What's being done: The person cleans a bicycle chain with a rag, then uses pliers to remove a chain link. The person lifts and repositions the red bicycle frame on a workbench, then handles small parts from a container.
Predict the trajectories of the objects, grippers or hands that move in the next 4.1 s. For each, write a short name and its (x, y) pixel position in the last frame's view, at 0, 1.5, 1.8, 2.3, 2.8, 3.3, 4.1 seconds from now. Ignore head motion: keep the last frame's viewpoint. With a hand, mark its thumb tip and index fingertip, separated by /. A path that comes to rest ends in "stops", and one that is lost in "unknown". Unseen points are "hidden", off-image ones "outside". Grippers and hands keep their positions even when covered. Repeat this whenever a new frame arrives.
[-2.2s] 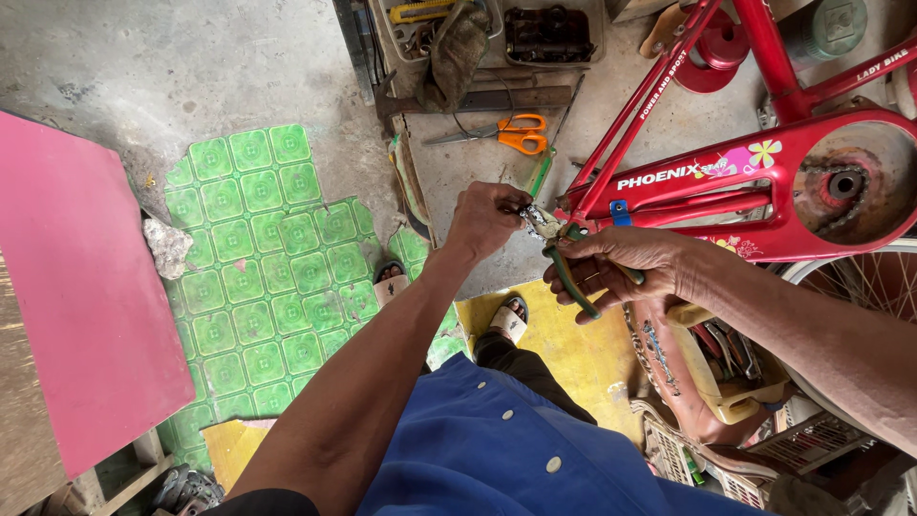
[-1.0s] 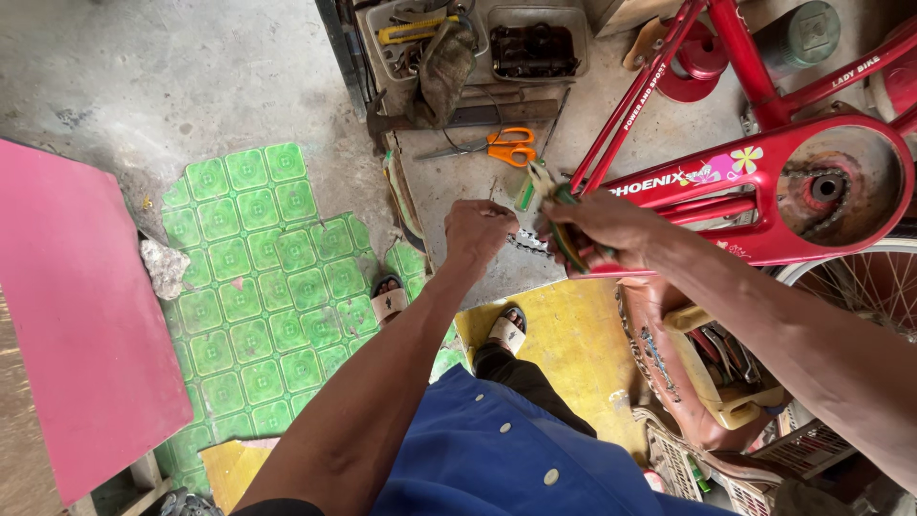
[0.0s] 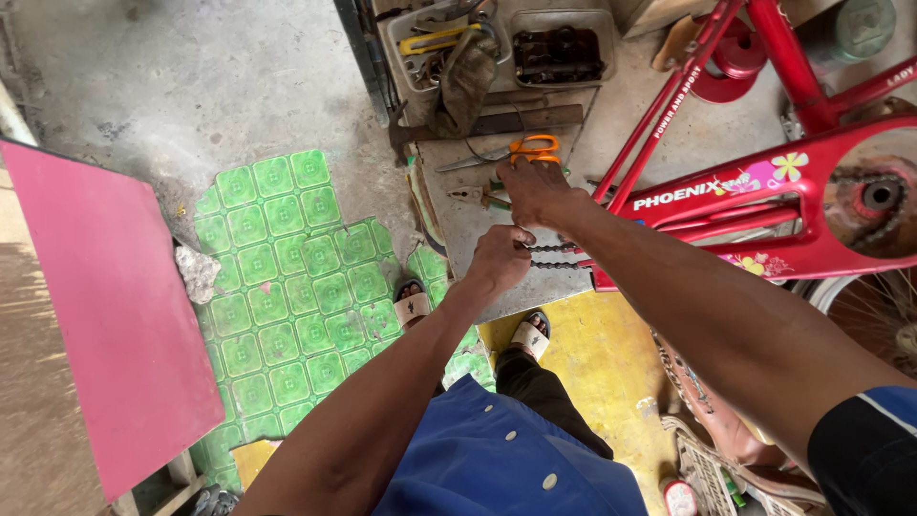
green-handled pliers: (483, 193) (502, 195) stops
red bicycle frame with chain guard: (810, 140) (867, 158) (878, 160) stops
bicycle chain: (556, 257) (574, 274) (577, 267) (574, 266) (574, 267) (577, 269) (576, 261)
left hand: (523, 250)/(533, 243) (571, 246)/(579, 239) (572, 228)/(591, 227) (567, 230)/(576, 226) (565, 227)/(571, 221) (565, 238)/(571, 233) (568, 225)/(571, 219)
right hand: (524, 236)/(505, 178) outside (916, 222)/outside outside outside outside/(909, 162) outside

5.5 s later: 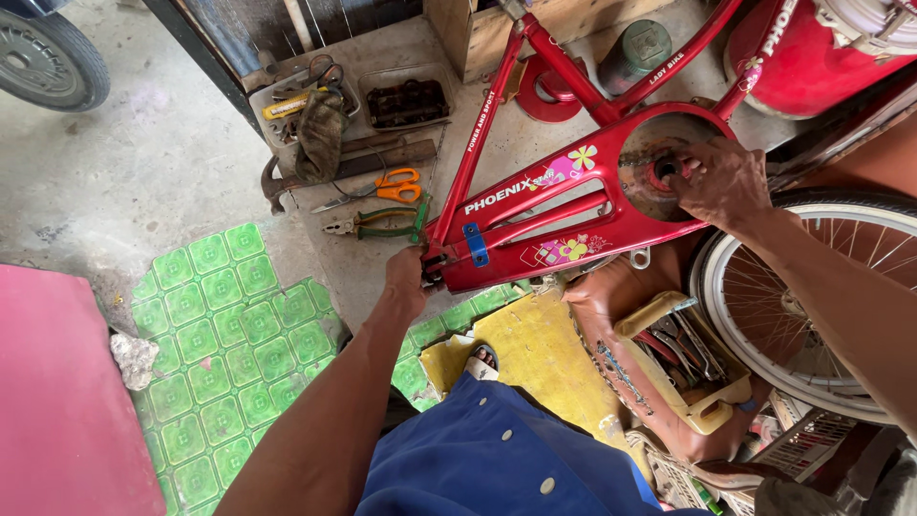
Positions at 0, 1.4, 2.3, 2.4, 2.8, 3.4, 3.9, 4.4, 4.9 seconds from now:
red bicycle frame with chain guard: (609, 132) (606, 130) (609, 114) (629, 101) (662, 86) (650, 90) (660, 78) (655, 80) (666, 84)
bicycle chain: (433, 272) (438, 269) (573, 206) (590, 198) (664, 163) stops
left hand: (426, 242)/(437, 245) (406, 221)/(415, 236) (592, 124)/(557, 118) (631, 113)/(594, 108) (668, 94)/(624, 100) (670, 103)/(628, 92) (680, 78)/(640, 73) (687, 78)/(646, 96) (702, 76)/(663, 96)
right hand: (664, 178)/(675, 152) (653, 156)/(653, 146) (641, 103)/(631, 111) (657, 78)/(642, 79) (744, 41)/(717, 56) (761, 58)/(774, 51) (754, 47)/(729, 71) (751, 34)/(734, 71) (769, 29)/(751, 70)

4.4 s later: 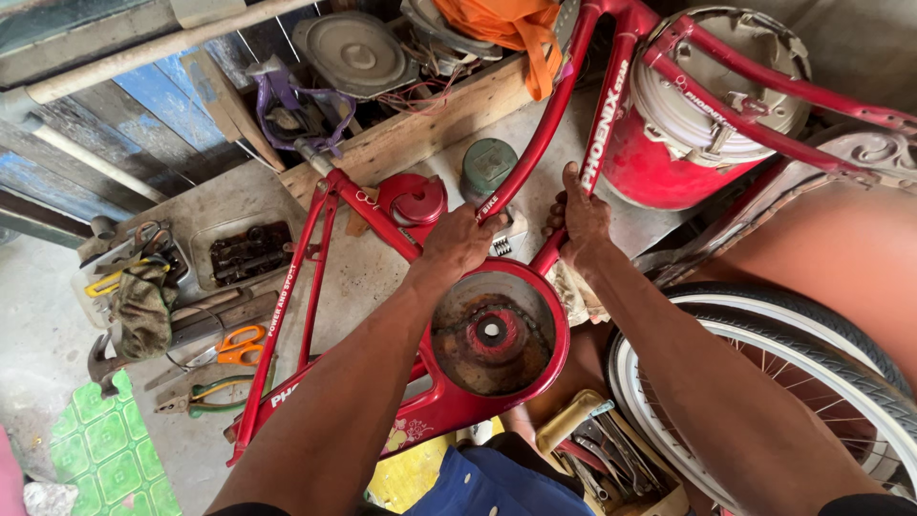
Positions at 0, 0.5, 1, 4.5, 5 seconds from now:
red bicycle frame with chain guard: (481, 218) (483, 230) (471, 212) hidden outside
right hand: (570, 165)/(565, 199) (577, 167)/(573, 205) (595, 136)/(593, 184) unknown

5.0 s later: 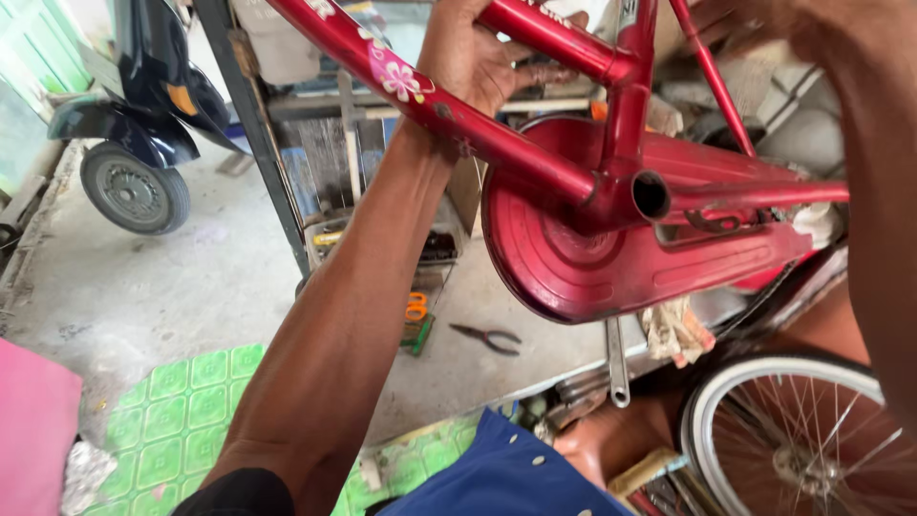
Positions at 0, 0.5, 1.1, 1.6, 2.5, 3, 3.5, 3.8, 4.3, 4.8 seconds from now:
red bicycle frame with chain guard: (609, 129) (600, 145) (587, 181) (608, 209) (651, 279) (665, 323) (698, 296) (674, 308) (597, 292) (545, 279)
left hand: outside (496, 59)/(547, 36) (517, 200)/(542, 209) (518, 209)/(530, 211) (598, 238)/(600, 265) (596, 235)/(595, 268) (632, 210)/(615, 249) (600, 233)/(602, 257) (512, 330)/(506, 319) (463, 296)/(471, 304)
right hand: outside/(688, 17) (647, 7)/(663, 22) (672, 19)/(689, 60) (681, 36)/(698, 69) (798, 220)/(786, 251) (823, 280)/(811, 312) (885, 273)/(864, 308) (848, 274)/(824, 308) (719, 210)/(705, 252) (630, 189)/(635, 217)

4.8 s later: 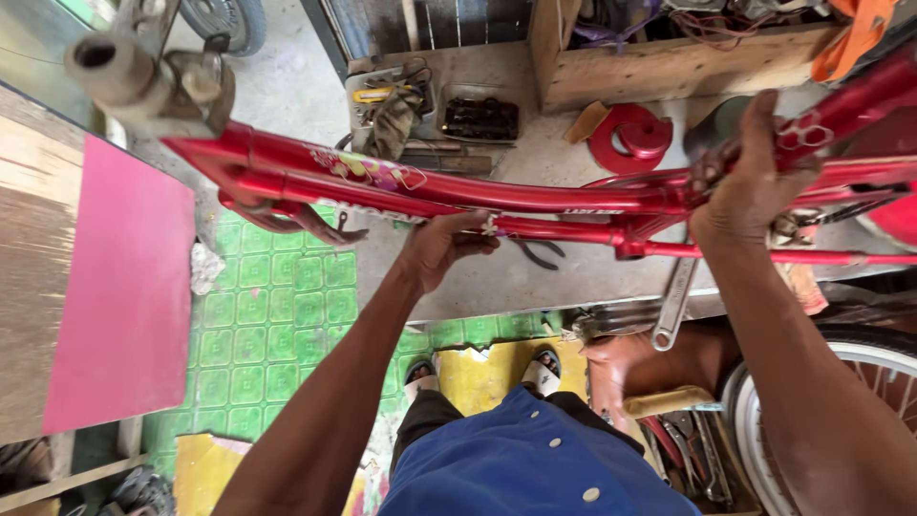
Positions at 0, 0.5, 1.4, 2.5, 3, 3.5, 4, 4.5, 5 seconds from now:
red bicycle frame with chain guard: (587, 211) (581, 207) (611, 194) (623, 163) (641, 158) (639, 181) (638, 180) (642, 138) (627, 97)
left hand: (483, 210)/(494, 217) (484, 194)/(493, 196) (508, 185)/(502, 193) (364, 91)/(331, 102) (394, 63)/(362, 68) (552, 183)/(533, 149) (607, 183)/(621, 156) (600, 138)/(615, 117) (587, 100)/(598, 78)
right hand: (764, 98)/(755, 145) (740, 105)/(722, 145) (810, 89)/(780, 124) (848, 48)/(821, 107) (839, 56)/(818, 100) (798, 108)/(796, 122) (773, 123)/(782, 141) (791, 35)/(789, 65) outside

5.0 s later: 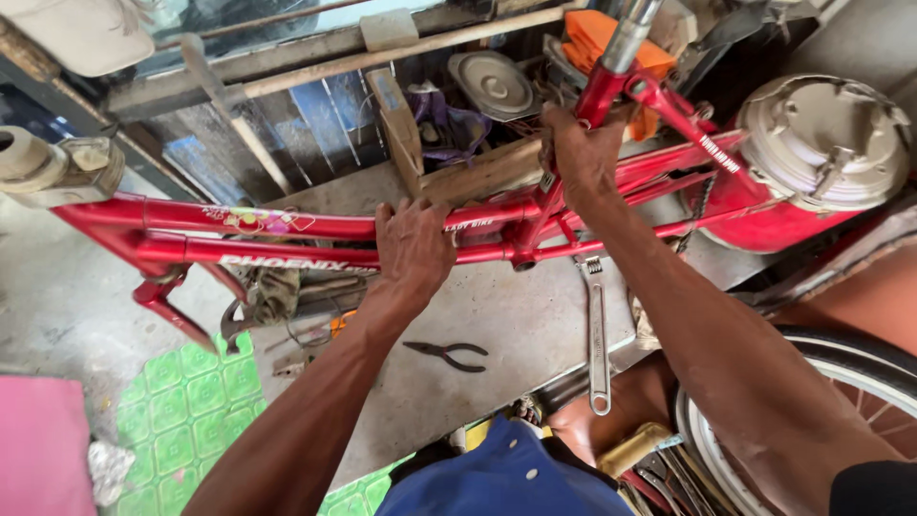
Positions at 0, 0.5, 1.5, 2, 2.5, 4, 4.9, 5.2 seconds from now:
red bicycle frame with chain guard: (480, 226) (506, 205) (539, 198) (551, 194) (540, 192) (523, 211) (526, 209) (535, 201)
left hand: (447, 235)/(450, 214) (477, 217)/(481, 193) (511, 218)/(504, 193) (529, 208)/(523, 186) (535, 217)/(531, 197) (536, 152)/(520, 161) (562, 153)/(561, 190) (583, 147)/(582, 188)
right hand: (548, 107)/(558, 119) (577, 82)/(589, 97) (582, 93)/(590, 115) (579, 94)/(581, 120) (593, 110)/(597, 129) (592, 155)/(608, 141) (588, 153)/(599, 146) (588, 157)/(599, 147)

